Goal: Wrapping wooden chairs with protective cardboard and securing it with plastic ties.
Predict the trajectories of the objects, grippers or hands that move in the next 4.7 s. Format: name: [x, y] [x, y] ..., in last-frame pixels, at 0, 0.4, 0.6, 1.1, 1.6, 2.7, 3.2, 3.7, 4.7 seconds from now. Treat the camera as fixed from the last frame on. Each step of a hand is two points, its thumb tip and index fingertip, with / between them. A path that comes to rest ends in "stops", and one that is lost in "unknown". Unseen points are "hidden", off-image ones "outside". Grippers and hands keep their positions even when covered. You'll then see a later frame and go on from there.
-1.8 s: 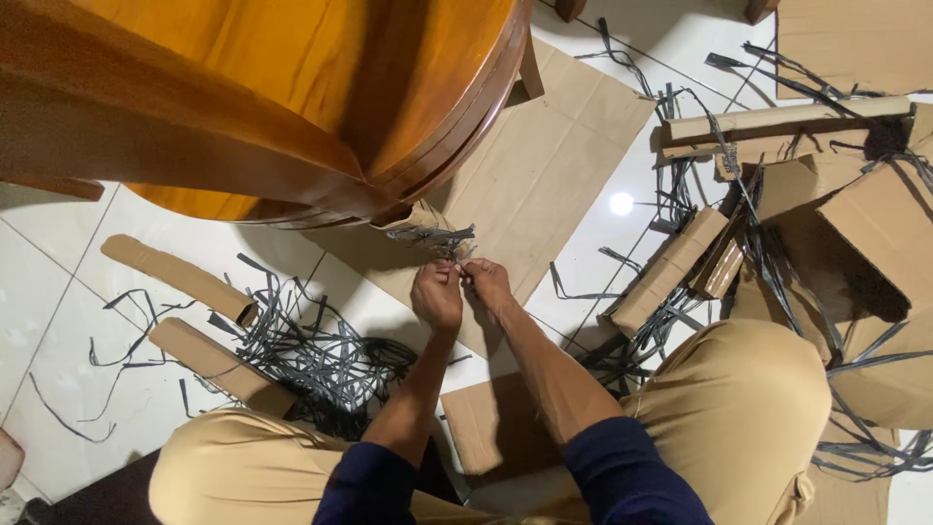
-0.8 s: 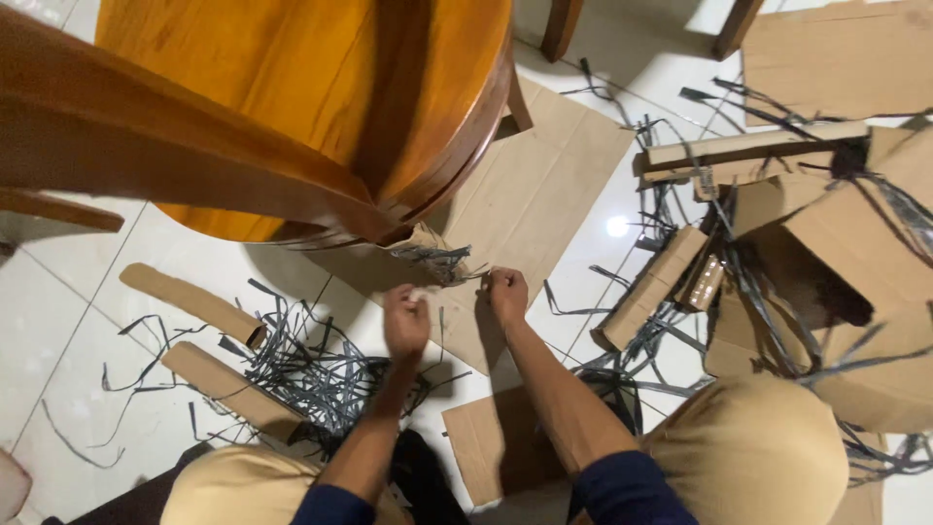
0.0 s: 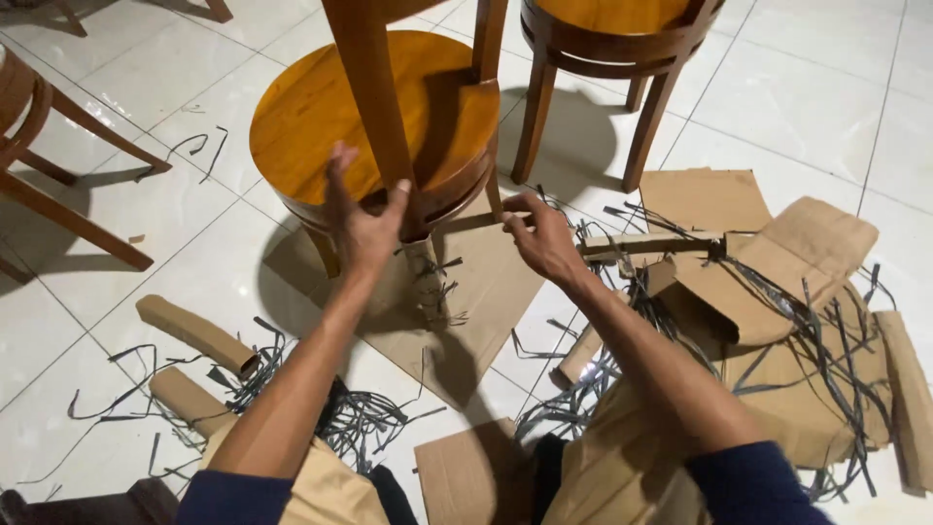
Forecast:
wooden chair with round seat: [376, 124] [378, 132] [381, 137] [382, 137] [388, 139] [378, 151] [383, 145] [379, 150] [369, 162]
large flat cardboard sheet: [445, 292] [445, 292] [445, 292] [445, 292] [445, 292] [458, 312] [455, 302] [439, 301] [438, 302]
left hand: [412, 177]/[337, 157] [419, 186]/[375, 173] [425, 188]/[380, 176] [423, 182]/[390, 180] [425, 187]/[384, 179] [370, 226]/[292, 237] [357, 213]/[286, 214] [336, 205]/[268, 194] [301, 212]/[251, 200]
right hand: [505, 218]/[505, 208] [492, 181]/[488, 194] [494, 170]/[485, 187] [485, 186]/[475, 191] [484, 196]/[476, 196] [488, 160]/[513, 134] [478, 141]/[497, 111] [477, 163]/[496, 141] [497, 176]/[488, 156]

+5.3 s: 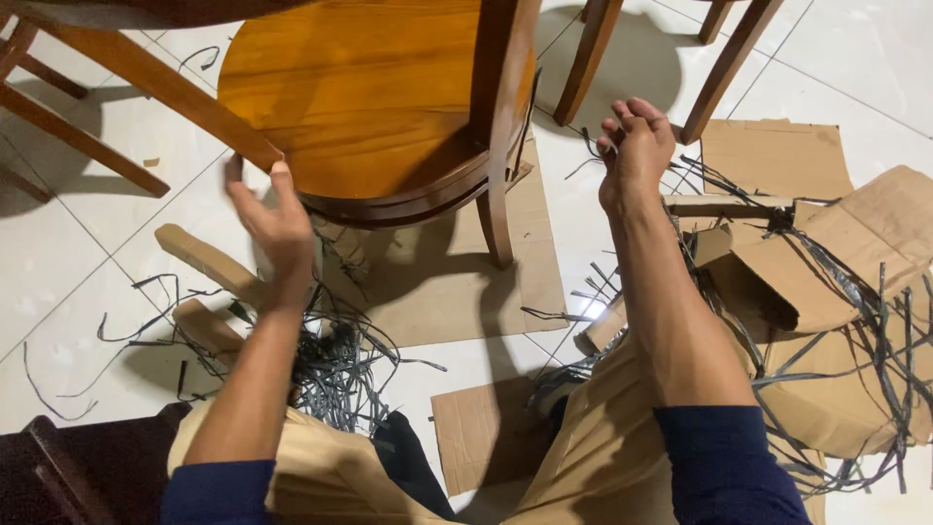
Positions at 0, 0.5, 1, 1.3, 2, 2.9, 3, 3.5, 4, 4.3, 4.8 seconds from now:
wooden chair with round seat: [372, 95] [390, 89] [385, 94] [362, 107] [375, 76] [347, 77] [347, 77] [341, 76] [325, 48] [324, 71] [324, 71]
long folded cardboard sleeve: hidden [516, 130] [516, 130] [527, 140] [567, 188] [537, 258] [525, 248] [480, 225] [478, 256] [478, 246] [445, 231]
small printed cardboard piece: hidden hidden [508, 191] [511, 204] [541, 254] [620, 255] stops
left hand: [292, 158]/[240, 142] [424, 150]/[431, 147] [369, 155]/[365, 159] [348, 193]/[327, 184] [401, 129]/[403, 127] [310, 174]/[250, 179] [293, 175]/[270, 218] [309, 144]/[275, 192] [267, 114]/[263, 121] [265, 140]/[258, 179] [464, 256]/[440, 196]
right hand: [630, 117]/[636, 103] [553, 163]/[556, 157] [496, 194]/[516, 207] [503, 198]/[511, 213] [583, 257]/[593, 255] [602, 214]/[602, 183] [565, 217]/[565, 189] [489, 198]/[496, 193] [513, 197]/[519, 194] [507, 196]/[512, 194] [467, 198]/[469, 194]

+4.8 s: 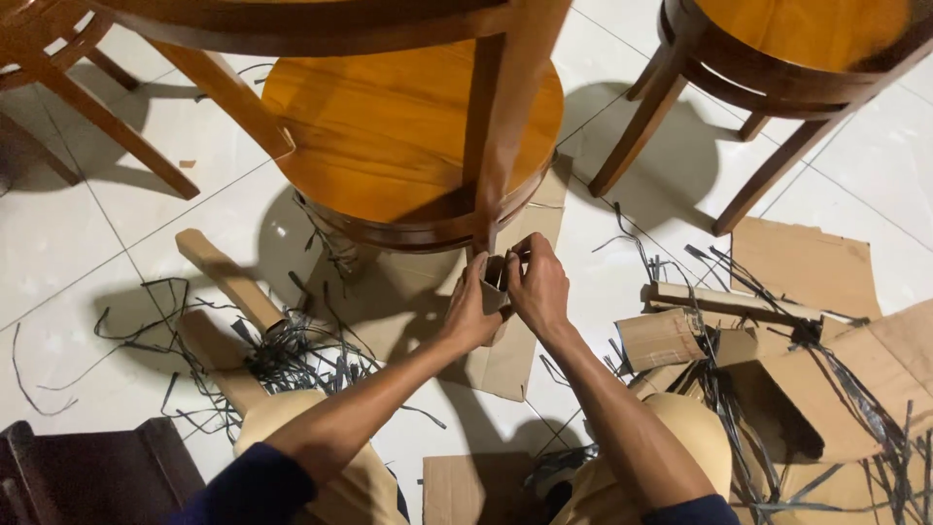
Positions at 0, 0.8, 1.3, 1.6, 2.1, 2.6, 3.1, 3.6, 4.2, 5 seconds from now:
long folded cardboard sleeve: [494, 296] [482, 311] [485, 303] [480, 291] [472, 283] stops
left hand: [501, 316]/[486, 251] [489, 311]/[477, 291] [471, 303]/[451, 285] [457, 291]/[436, 277] [448, 275]/[421, 293] [456, 278]/[441, 284] [468, 271]/[450, 249] [488, 259]/[470, 255] [483, 259]/[466, 250] [474, 261]/[447, 244]
right hand: [515, 259]/[518, 256] [517, 269]/[508, 263] [520, 260]/[512, 248] [515, 249]/[507, 241] [502, 279]/[503, 254] [481, 274]/[496, 244] [471, 270]/[489, 234] [484, 261]/[498, 231] [473, 267]/[487, 242] [472, 265]/[482, 238]

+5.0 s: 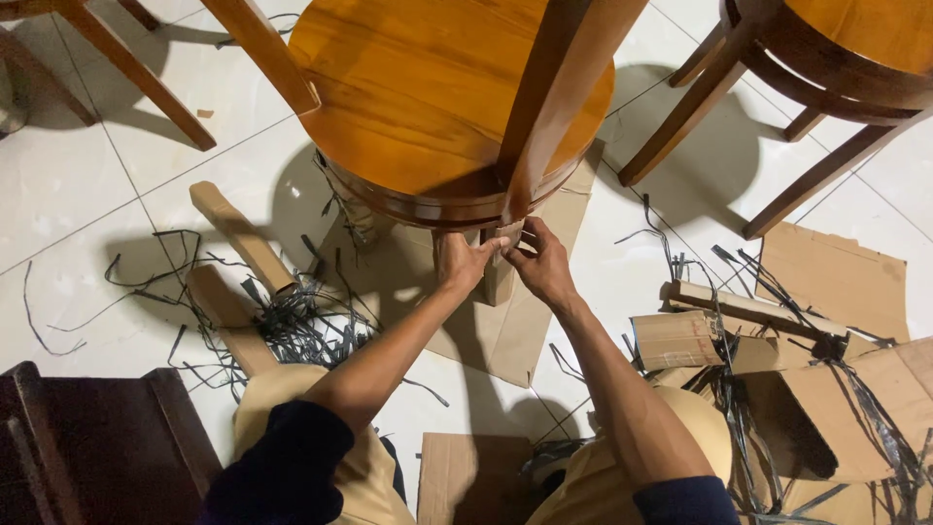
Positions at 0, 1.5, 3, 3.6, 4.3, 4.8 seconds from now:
left hand: [501, 244]/[473, 224] [475, 241]/[472, 229] [494, 255]/[467, 233] [493, 262]/[463, 238] [487, 267]/[467, 252] [484, 266]/[463, 244]
right hand: [501, 250]/[513, 222] [492, 253]/[512, 217] [498, 272]/[519, 233] [518, 292]/[522, 241] [517, 280]/[519, 237] [514, 284]/[514, 243]

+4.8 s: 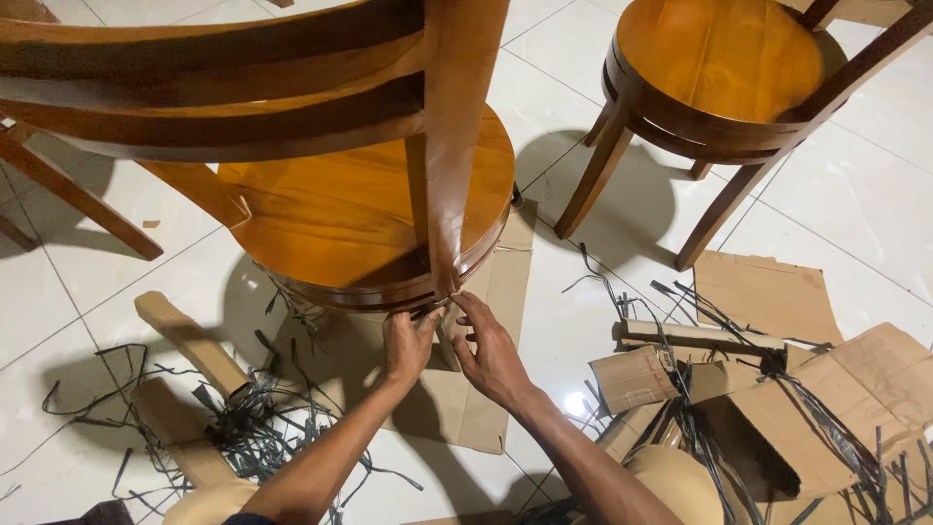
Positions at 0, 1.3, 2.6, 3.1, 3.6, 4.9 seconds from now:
long folded cardboard sleeve: [450, 335] [453, 337] [452, 334] [442, 319] [436, 305] [440, 312]
left hand: [436, 320]/[414, 301] [438, 318]/[417, 304] [436, 315]/[417, 301] [428, 299]/[407, 302] [411, 292]/[393, 294] [440, 308]/[423, 298]
right hand: [458, 337]/[454, 298] [458, 333]/[455, 295] [460, 331]/[455, 294] [457, 321]/[451, 286] [484, 360]/[481, 336] [435, 308]/[450, 291]

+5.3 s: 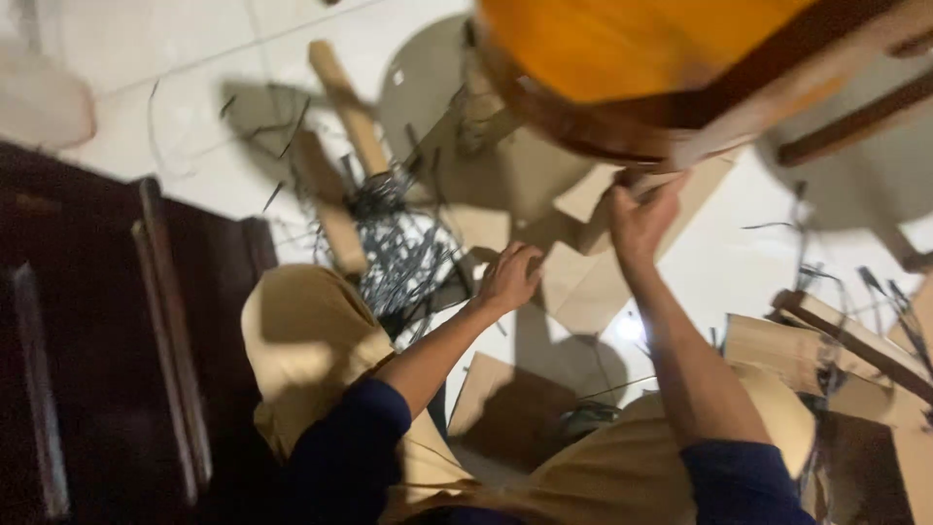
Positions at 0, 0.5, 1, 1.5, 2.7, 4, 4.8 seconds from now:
long folded cardboard sleeve: [609, 216] [611, 213] [604, 221] [599, 231] [603, 226] [595, 238] [610, 238]
black plastic tie: hidden hidden [422, 261] [403, 267] [552, 188] [599, 207] [614, 212]
left hand: [535, 269]/[535, 255] [432, 253]/[427, 248] [436, 278]/[426, 261] [410, 272]/[411, 274] [558, 186]/[557, 181] [577, 179]/[565, 168] [585, 200]/[584, 193]
right hand: [613, 186]/[639, 162] [625, 176]/[679, 148] [608, 195]/[648, 168] [599, 203]/[642, 181] [608, 212]/[656, 165] [635, 212]/[622, 196] [652, 176]/[645, 170]

